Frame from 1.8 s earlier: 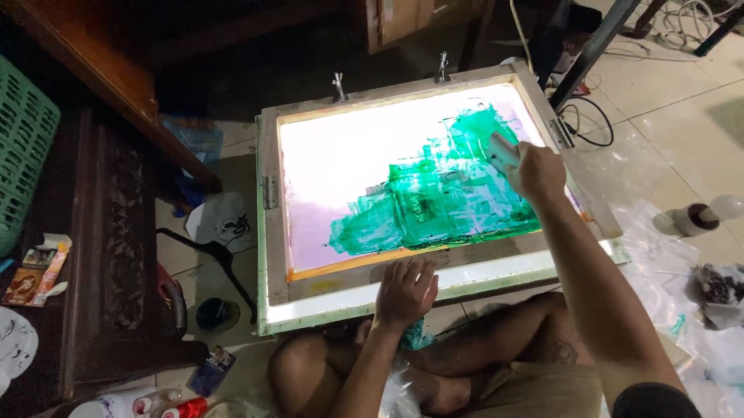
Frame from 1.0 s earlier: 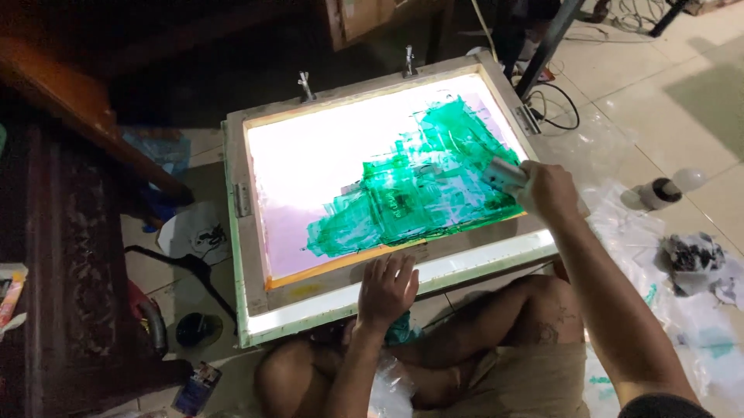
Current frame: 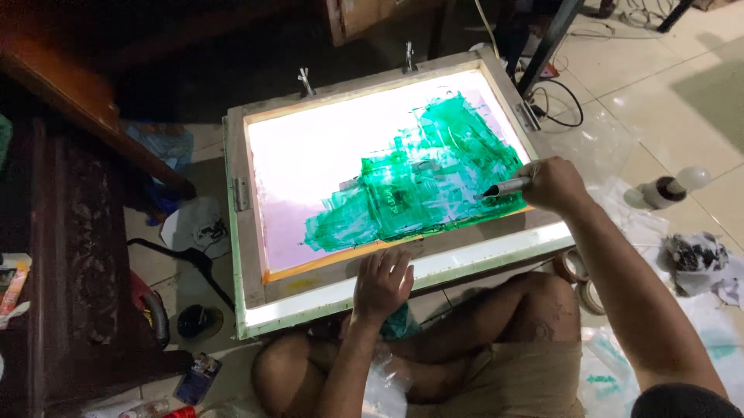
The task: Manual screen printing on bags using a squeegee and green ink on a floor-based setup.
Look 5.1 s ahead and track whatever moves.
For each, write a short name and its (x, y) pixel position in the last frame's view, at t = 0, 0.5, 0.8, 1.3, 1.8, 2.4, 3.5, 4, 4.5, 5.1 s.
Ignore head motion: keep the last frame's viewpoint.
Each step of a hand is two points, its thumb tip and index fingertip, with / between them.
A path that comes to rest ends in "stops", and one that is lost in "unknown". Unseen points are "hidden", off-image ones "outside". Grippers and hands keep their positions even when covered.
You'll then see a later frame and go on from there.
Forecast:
small metal squeegee with green blade: (507, 187) (520, 191) (475, 170) (393, 182) (362, 174) (410, 167) (443, 192) (416, 182) (428, 200) (387, 163)
right hand: (526, 192)/(516, 182) (544, 192)/(528, 182) (484, 184)/(486, 166) (401, 188)/(410, 174) (372, 197)/(375, 186) (416, 178)/(425, 156) (451, 196)/(449, 188) (430, 179)/(427, 178) (436, 191)/(438, 195) (404, 161)/(403, 159)

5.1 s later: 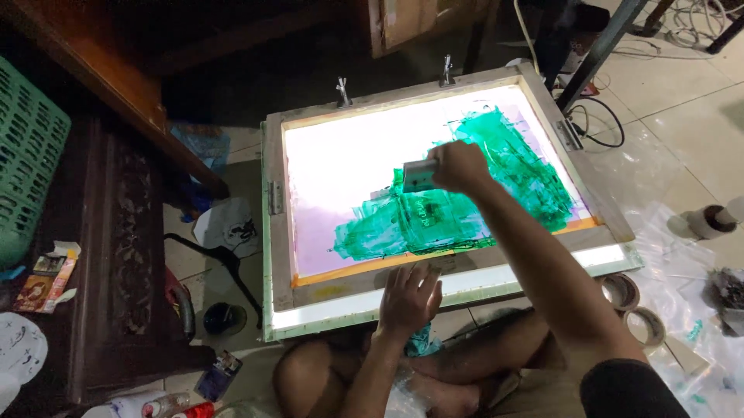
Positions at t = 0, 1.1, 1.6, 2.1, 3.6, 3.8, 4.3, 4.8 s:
small metal squeegee with green blade: (421, 175) (420, 192) (434, 232) (459, 230) (348, 360) outside outside (430, 330)
clear plastic bag: (402, 399) (402, 399) (402, 399) (402, 399) (397, 415) (388, 399) stops
left hand: (439, 279)/(436, 271) (440, 279)/(438, 270) (443, 282)/(437, 276) (446, 282)/(439, 275) outside outside outside (249, 407)/outside
right hand: (439, 174)/(438, 172) (436, 186)/(434, 190) (453, 233)/(448, 231) (480, 236)/(474, 226) (365, 378)/(361, 354) outside/(334, 410) outside (447, 344)/(439, 318)

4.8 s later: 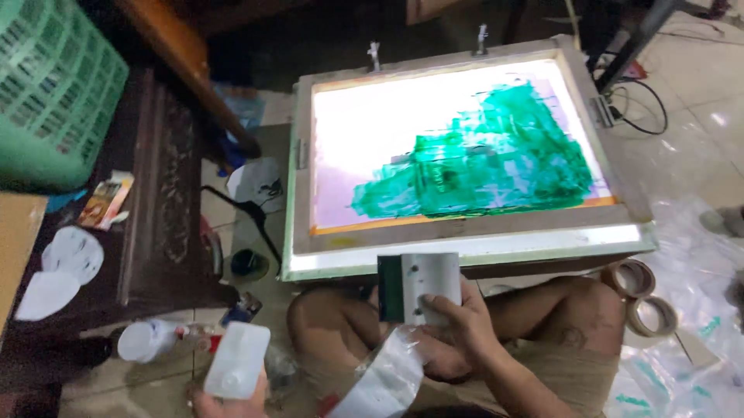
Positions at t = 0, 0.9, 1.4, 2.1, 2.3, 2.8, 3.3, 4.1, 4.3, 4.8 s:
small metal squeegee with green blade: (418, 289) (528, 230) (502, 190) (547, 153) (556, 153) (552, 157) (551, 156) (578, 156) (559, 164) (594, 169)
translucent white plastic bottle: (237, 361) (440, 171) (412, 140) (430, 87) (438, 71) (454, 48) (459, 46) (488, 51) (493, 53) (495, 50)
left hand: (249, 339)/(216, 345) (430, 203)/(424, 168) (404, 155)/(413, 134) (430, 100)/(442, 94) (438, 91)/(454, 85) (462, 78)/(477, 70) (468, 75)/(482, 68) (493, 81)/(509, 74) (500, 81)/(515, 74) (502, 78)/(518, 73)
right hand: (433, 302)/(429, 280) (544, 246)/(541, 229) (505, 197)/(516, 191) (545, 167)/(557, 163) (552, 167)/(569, 159) (548, 170)/(566, 162) (547, 168)/(564, 161) (569, 166)/(590, 163) (554, 175)/(571, 172) (583, 177)/(619, 178)

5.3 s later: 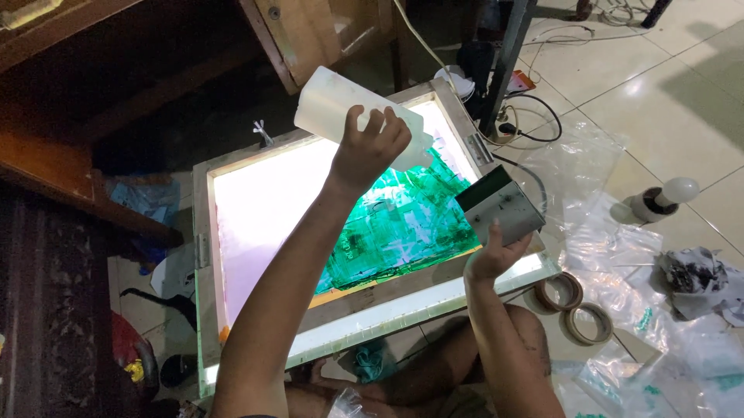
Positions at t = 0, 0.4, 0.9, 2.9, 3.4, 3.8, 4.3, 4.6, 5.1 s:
small metal squeegee with green blade: (500, 207) (496, 206) (495, 205) (401, 269) (395, 239) (391, 227) (459, 259) (433, 236) (447, 253)
translucent white plastic bottle: (362, 120) (364, 119) (369, 133) hidden hidden hidden hidden hidden hidden
right hand: (490, 221)/(526, 214) (487, 221)/(525, 213) (487, 221)/(517, 212) (420, 268)/(401, 260) (406, 244)/(397, 235) (400, 221)/(392, 222) (479, 259)/(461, 250) (451, 236)/(435, 231) (461, 249)/(446, 243)

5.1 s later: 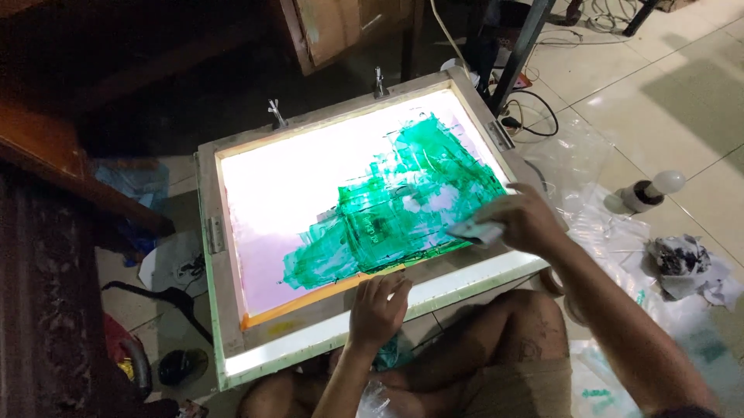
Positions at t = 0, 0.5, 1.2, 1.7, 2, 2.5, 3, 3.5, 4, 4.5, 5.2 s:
small metal squeegee with green blade: (474, 231) (430, 207) (438, 240) (419, 208) (437, 246) (412, 194) (424, 221) (426, 228) (410, 197) (432, 237) (447, 228)
right hand: (488, 228)/(474, 221) (452, 203)/(439, 201) (460, 243)/(440, 233) (439, 209)/(428, 206) (454, 241)/(440, 239) (433, 195)/(420, 193) (442, 224)/(428, 215) (445, 228)/(428, 221) (431, 199)/(420, 194) (449, 234)/(437, 227) (456, 227)/(453, 221)

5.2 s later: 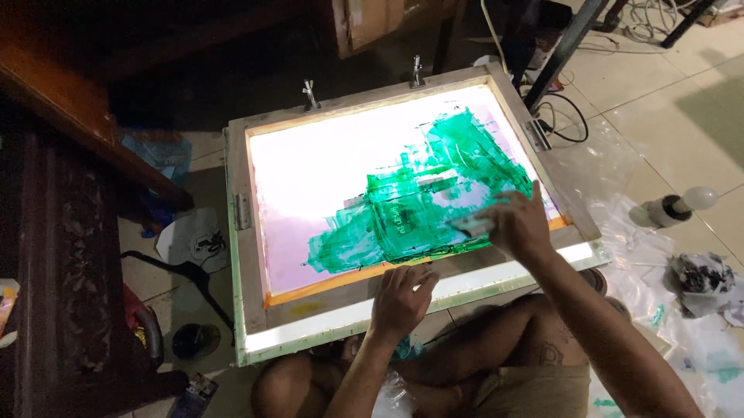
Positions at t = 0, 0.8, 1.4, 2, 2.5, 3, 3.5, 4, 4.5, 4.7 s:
small metal squeegee with green blade: (473, 225) (450, 219) (471, 214) (449, 223) (475, 213) (493, 204) (473, 207) (458, 211) (452, 204) (492, 196)
right hand: (482, 225)/(480, 219) (466, 220)/(460, 215) (489, 218)/(476, 213) (471, 220)/(459, 220) (490, 208)/(483, 206) (505, 210)/(497, 204) (495, 217)/(483, 206) (479, 210)/(471, 202) (472, 200)/(464, 199) (494, 197)/(492, 191)

